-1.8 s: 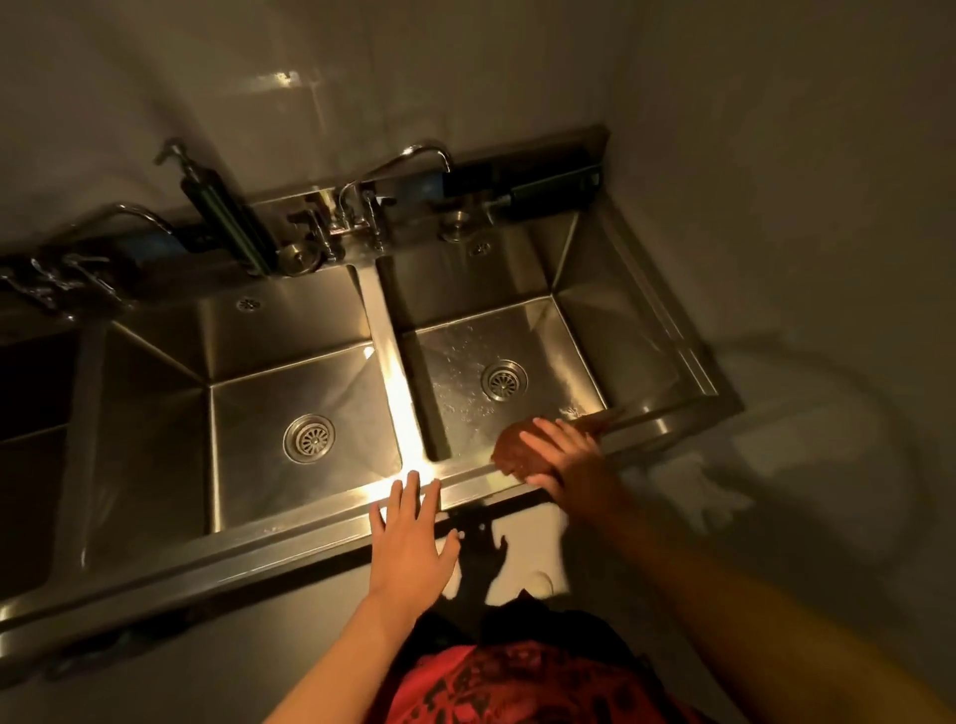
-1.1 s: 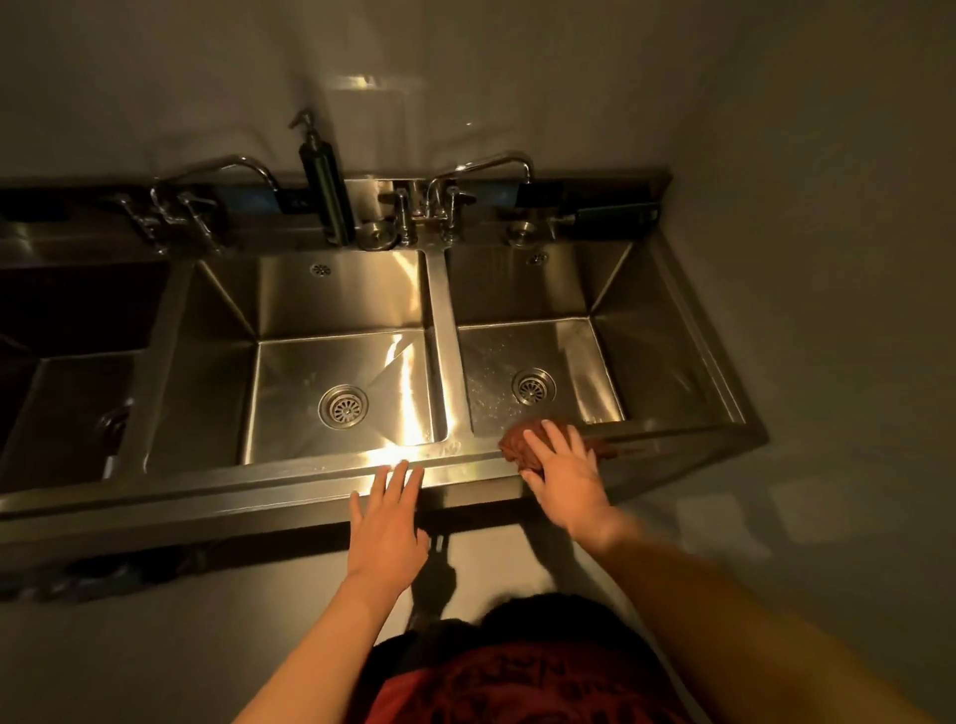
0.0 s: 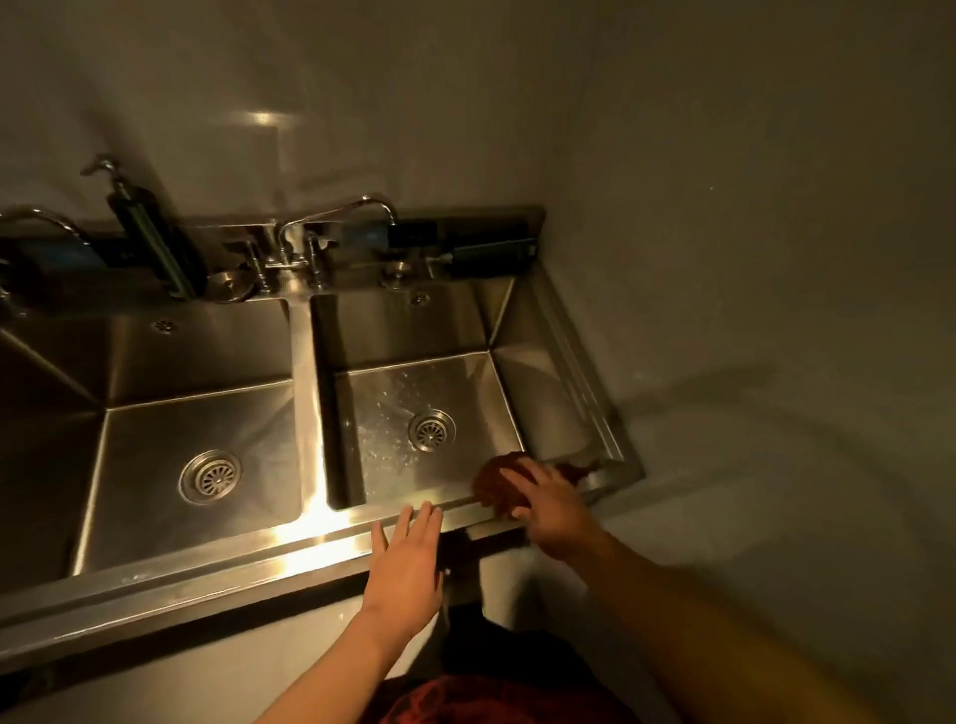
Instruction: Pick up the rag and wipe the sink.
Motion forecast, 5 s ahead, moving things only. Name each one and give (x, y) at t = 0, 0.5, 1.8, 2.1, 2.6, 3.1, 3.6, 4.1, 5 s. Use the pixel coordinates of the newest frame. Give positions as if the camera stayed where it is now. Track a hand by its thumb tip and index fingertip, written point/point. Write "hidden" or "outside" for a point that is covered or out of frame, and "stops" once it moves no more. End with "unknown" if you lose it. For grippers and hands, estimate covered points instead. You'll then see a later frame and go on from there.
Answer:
reddish-brown rag: (511, 479) (597, 456) (550, 360) (582, 428) (495, 457) (380, 458) (340, 445) (319, 388) (332, 474)
left hand: (438, 560)/(437, 500) (534, 525)/(540, 473) (486, 478)/(474, 464) (483, 487)/(471, 466) (433, 510)/(425, 474) (343, 463)/(322, 436) (353, 371)/(325, 347) (352, 378)/(332, 355) (347, 387)/(330, 356)
right hand: (515, 509)/(504, 467) (605, 487)/(591, 445) (558, 399)/(543, 361) (578, 460)/(571, 427) (491, 483)/(482, 447) (396, 477)/(374, 442) (338, 448)/(336, 434) (323, 383)/(323, 378) (334, 470)/(339, 452)

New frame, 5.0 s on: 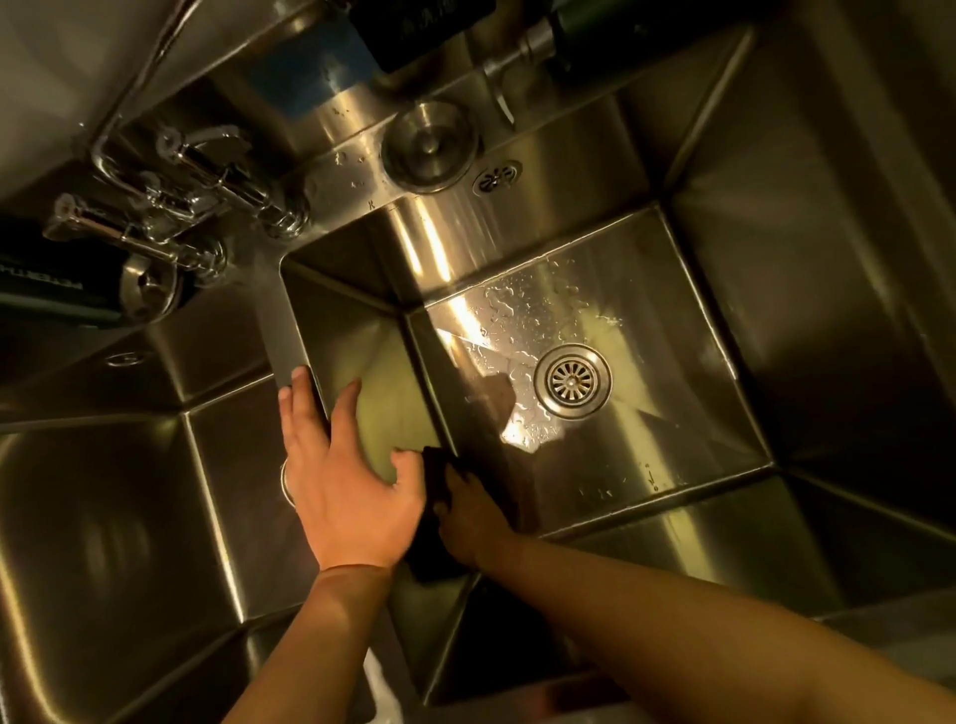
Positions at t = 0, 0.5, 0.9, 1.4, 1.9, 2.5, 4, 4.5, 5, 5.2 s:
reddish-brown rag: (436, 508) (434, 367) (365, 275) (534, 233) (500, 220) (406, 283) (786, 394) (703, 242) (771, 405) (772, 420)
left hand: (400, 449)/(355, 383) (399, 448)/(352, 387) (401, 446)/(364, 393) (402, 445)/(364, 401) (406, 444)/(374, 406) (409, 447)/(375, 405) (405, 446)/(369, 404) (412, 445)/(377, 411) stops
right hand: (436, 506)/(440, 460) (432, 372)/(430, 336) (408, 310)/(341, 305) (566, 243)/(537, 245) (542, 234)/(506, 233) (436, 321)/(411, 310) (789, 472)/(743, 427) (699, 289)/(679, 266) (786, 470)/(759, 441) (788, 490)/(768, 466)

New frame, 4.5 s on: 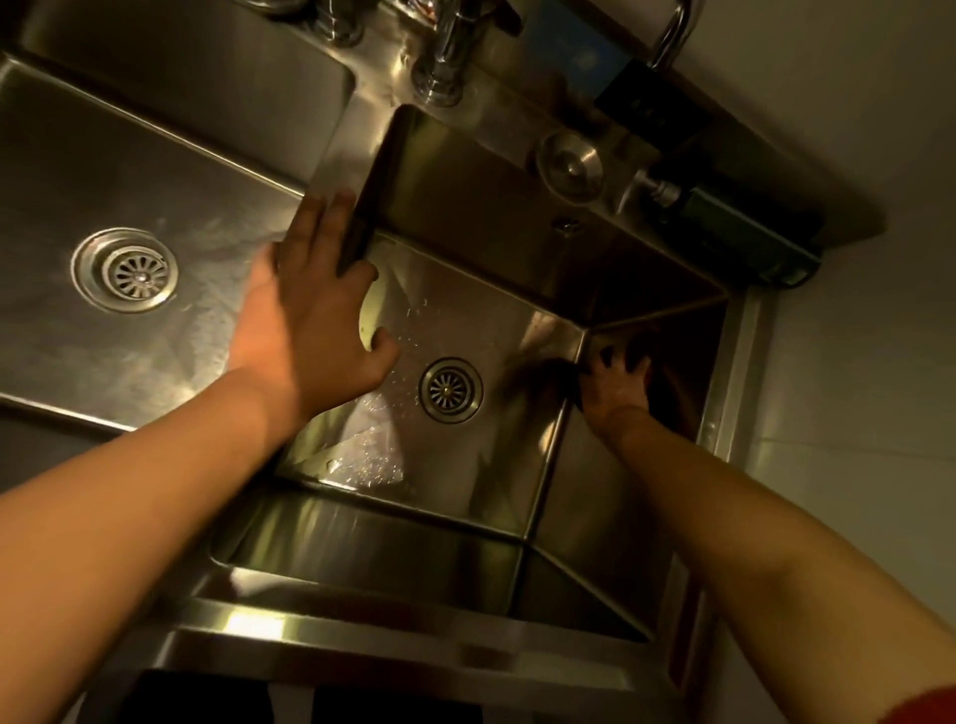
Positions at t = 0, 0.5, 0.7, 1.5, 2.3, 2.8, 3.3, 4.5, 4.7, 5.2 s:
reddish-brown rag: (609, 373) (564, 497) (562, 505) (296, 504) (395, 509) (384, 421) (422, 329) (405, 318) (477, 311) (497, 421)
left hand: (388, 334)/(366, 284) (389, 332)/(365, 285) (388, 335)/(368, 288) (385, 336)/(352, 302) (383, 338)/(355, 303) (377, 340)/(355, 301) (380, 333)/(356, 301) (385, 334)/(368, 305) (381, 334)/(364, 300) (384, 335)/(363, 296)
right hand: (588, 397)/(583, 376) (546, 542)/(538, 515) (543, 553)/(536, 533) (279, 514)/(279, 480) (389, 540)/(380, 516) (379, 404)/(374, 409) (451, 312)/(474, 290) (397, 359)/(378, 308) (454, 338)/(464, 296) (475, 459)/(483, 413)

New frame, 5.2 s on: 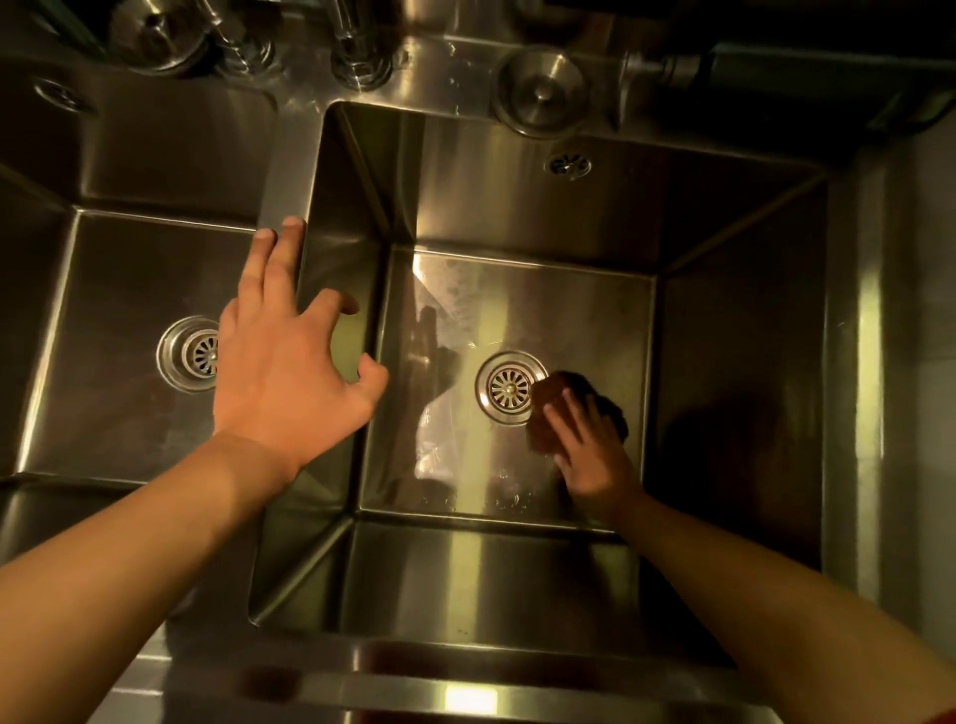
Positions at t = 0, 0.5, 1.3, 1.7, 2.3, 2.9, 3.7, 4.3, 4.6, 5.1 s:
reddish-brown rag: (568, 411) (431, 418) (592, 397) (442, 448) (524, 294) (459, 421) (447, 357) (454, 325) (568, 307) (513, 455)
right hand: (554, 457)/(550, 405) (424, 466)/(404, 434) (576, 440)/(574, 387) (455, 480)/(407, 459) (524, 326)/(512, 280) (454, 411)/(461, 381) (399, 401)/(390, 358) (444, 353)/(412, 324) (543, 331)/(537, 286) (511, 494)/(467, 472)

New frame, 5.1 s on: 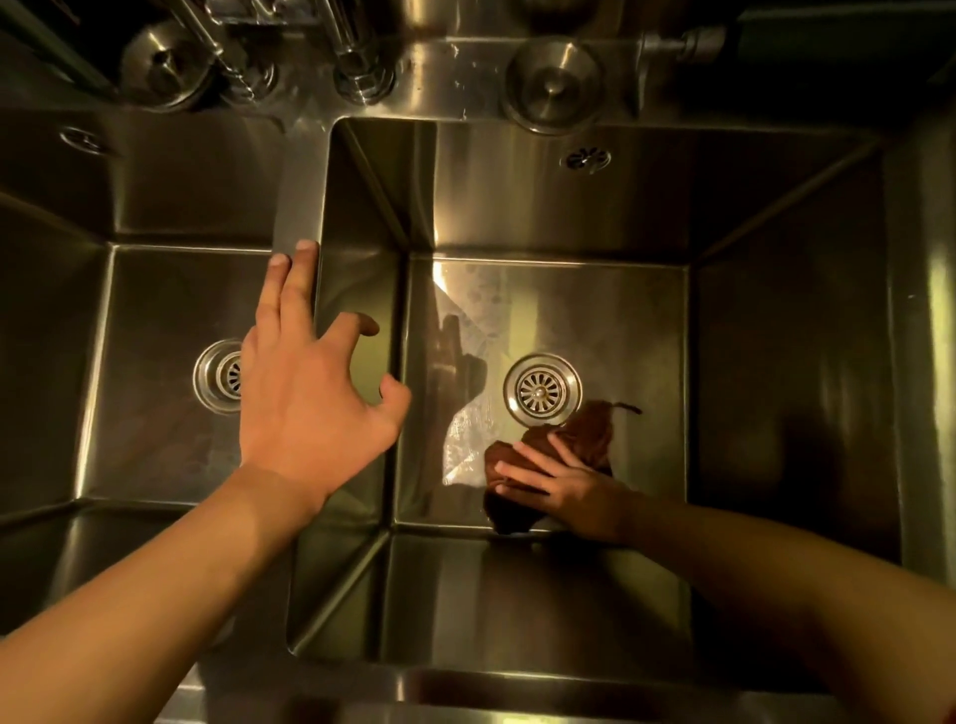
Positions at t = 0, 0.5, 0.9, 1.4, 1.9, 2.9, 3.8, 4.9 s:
reddish-brown rag: (547, 460) (492, 344) (624, 371) (490, 458) (540, 310) (474, 448) (620, 298) (618, 555)
left hand: (391, 380)/(373, 341) (390, 379)/(373, 343) (391, 377)/(373, 339) (389, 377)/(372, 339) (393, 379)/(375, 341) (390, 379)/(372, 339) (389, 378)/(372, 336) (388, 389)/(359, 356)
right hand: (547, 501)/(500, 480) (500, 381)/(462, 363) (618, 409)/(600, 360) (494, 505)/(447, 496) (541, 347)/(495, 306) (474, 498)/(433, 488) (618, 326)/(598, 274) (608, 557)/(606, 545)

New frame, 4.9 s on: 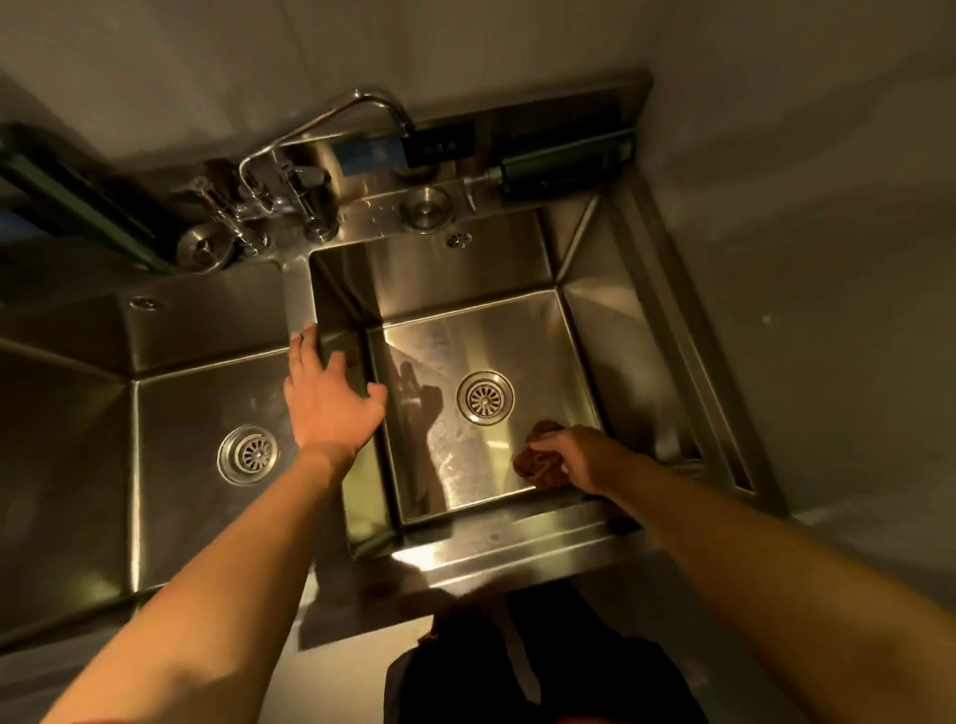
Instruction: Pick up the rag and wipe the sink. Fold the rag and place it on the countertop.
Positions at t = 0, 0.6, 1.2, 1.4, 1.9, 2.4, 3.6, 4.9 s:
reddish-brown rag: (542, 455) (544, 406) (82, 522) outside outside hidden hidden hidden
left hand: (377, 388)/(355, 378) (430, 483)/(395, 406) (210, 552)/(32, 450) (55, 654)/outside outside unknown
right hand: (534, 455)/(537, 455) (566, 429)/(545, 364) (45, 569)/outside outside outside unknown

